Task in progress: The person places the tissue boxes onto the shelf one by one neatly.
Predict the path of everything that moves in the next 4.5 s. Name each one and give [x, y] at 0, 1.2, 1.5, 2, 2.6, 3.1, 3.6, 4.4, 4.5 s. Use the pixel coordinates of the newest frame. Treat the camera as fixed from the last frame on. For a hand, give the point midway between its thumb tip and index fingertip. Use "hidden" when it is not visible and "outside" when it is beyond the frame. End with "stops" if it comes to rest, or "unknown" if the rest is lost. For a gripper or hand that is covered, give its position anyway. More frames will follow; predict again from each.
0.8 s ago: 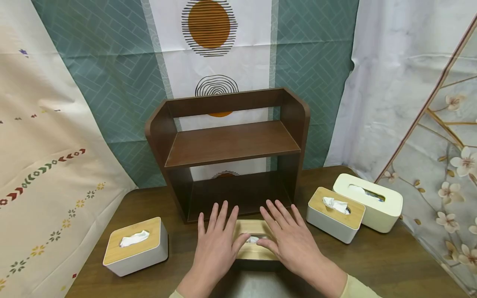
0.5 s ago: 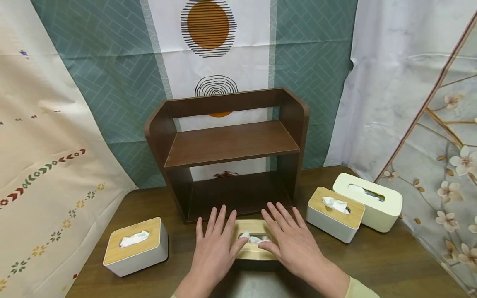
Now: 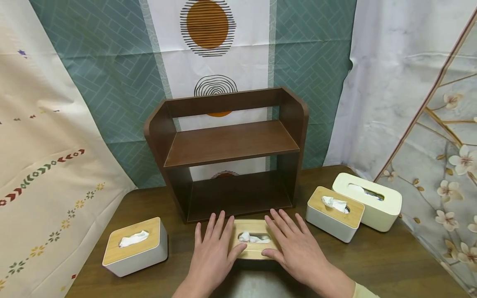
dark tissue box with wooden lid: [254, 243] [254, 243] [254, 243] [255, 243] [255, 242] [256, 235] [256, 224] [258, 208] [258, 207]
left hand: [237, 230] [240, 245] [240, 245] [240, 245] [240, 246] [241, 240] [242, 229] [245, 212] [245, 211]
right hand: [262, 234] [271, 248] [271, 247] [270, 247] [270, 246] [271, 240] [272, 228] [273, 210] [274, 208]

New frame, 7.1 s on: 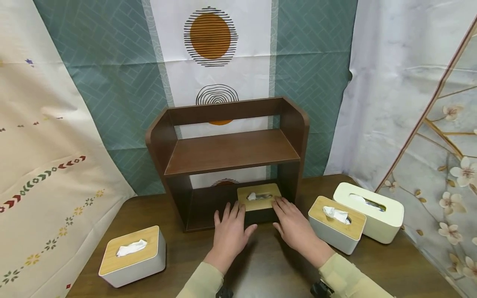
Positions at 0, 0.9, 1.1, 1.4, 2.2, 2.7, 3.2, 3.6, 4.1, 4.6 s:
left hand: [247, 215] [246, 215] [246, 214] [240, 214] [219, 218] [203, 221] unknown
right hand: [272, 213] [278, 210] [277, 209] [267, 209] [237, 219] [220, 224] [206, 229] [193, 234] unknown

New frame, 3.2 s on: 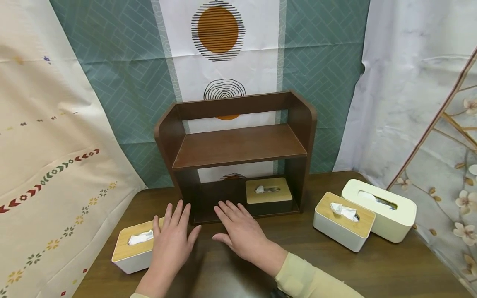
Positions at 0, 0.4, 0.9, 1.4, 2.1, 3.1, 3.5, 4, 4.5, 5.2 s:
white tissue box with wooden lid: [142, 245] [142, 245] [142, 245] [142, 245] [142, 245] [144, 245] [145, 245] [147, 245] [155, 244] [170, 239]
right hand: [212, 222] [200, 227] unknown

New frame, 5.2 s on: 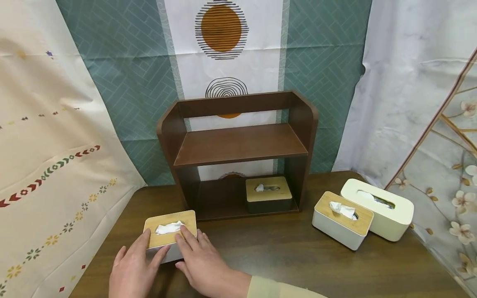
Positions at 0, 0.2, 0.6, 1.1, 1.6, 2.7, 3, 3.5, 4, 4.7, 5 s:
white tissue box with wooden lid: [171, 236] [175, 235] [185, 232] [198, 229] [210, 224] [222, 209] [221, 206] [222, 202] [222, 202] [222, 197] [222, 196]
left hand: [155, 240] [160, 239] [170, 236] [182, 233] [195, 227] [208, 212] [208, 209] [208, 206] [210, 211] [210, 208] [210, 207]
right hand: [173, 251] [178, 249] [188, 247] [200, 244] [213, 237] [224, 219] [224, 215] [225, 212] [233, 209] [236, 203] [237, 202]

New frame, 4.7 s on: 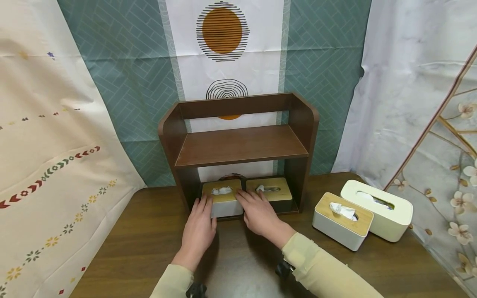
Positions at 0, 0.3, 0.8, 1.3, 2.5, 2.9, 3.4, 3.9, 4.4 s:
left hand: [210, 209] [210, 208] [215, 207] [231, 205] [269, 208] [280, 208] [296, 211] [309, 214] [316, 215]
right hand: [237, 204] [238, 203] [241, 202] [256, 206] [295, 215] [310, 218] [328, 223] [341, 229] [347, 233]

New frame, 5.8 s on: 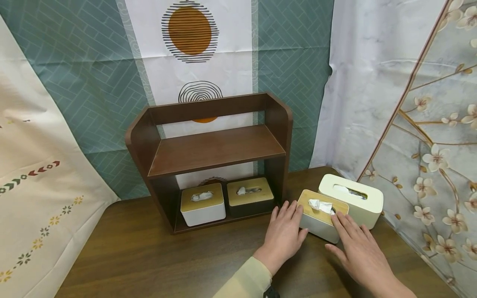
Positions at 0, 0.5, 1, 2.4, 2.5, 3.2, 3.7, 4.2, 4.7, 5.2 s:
light gray tissue box with wooden lid: [321, 215] [320, 216] [320, 217] [318, 220] [316, 219] [306, 216] [297, 212] [288, 207] [279, 194] [267, 172]
left hand: [303, 219] [302, 221] [302, 217] [301, 222] [300, 221] [288, 220] [278, 216] [269, 212] [259, 200] [245, 180]
right hand: [327, 233] [327, 232] [331, 231] [329, 227] [328, 226] [320, 220] [312, 214] [303, 208] [296, 195] [284, 171]

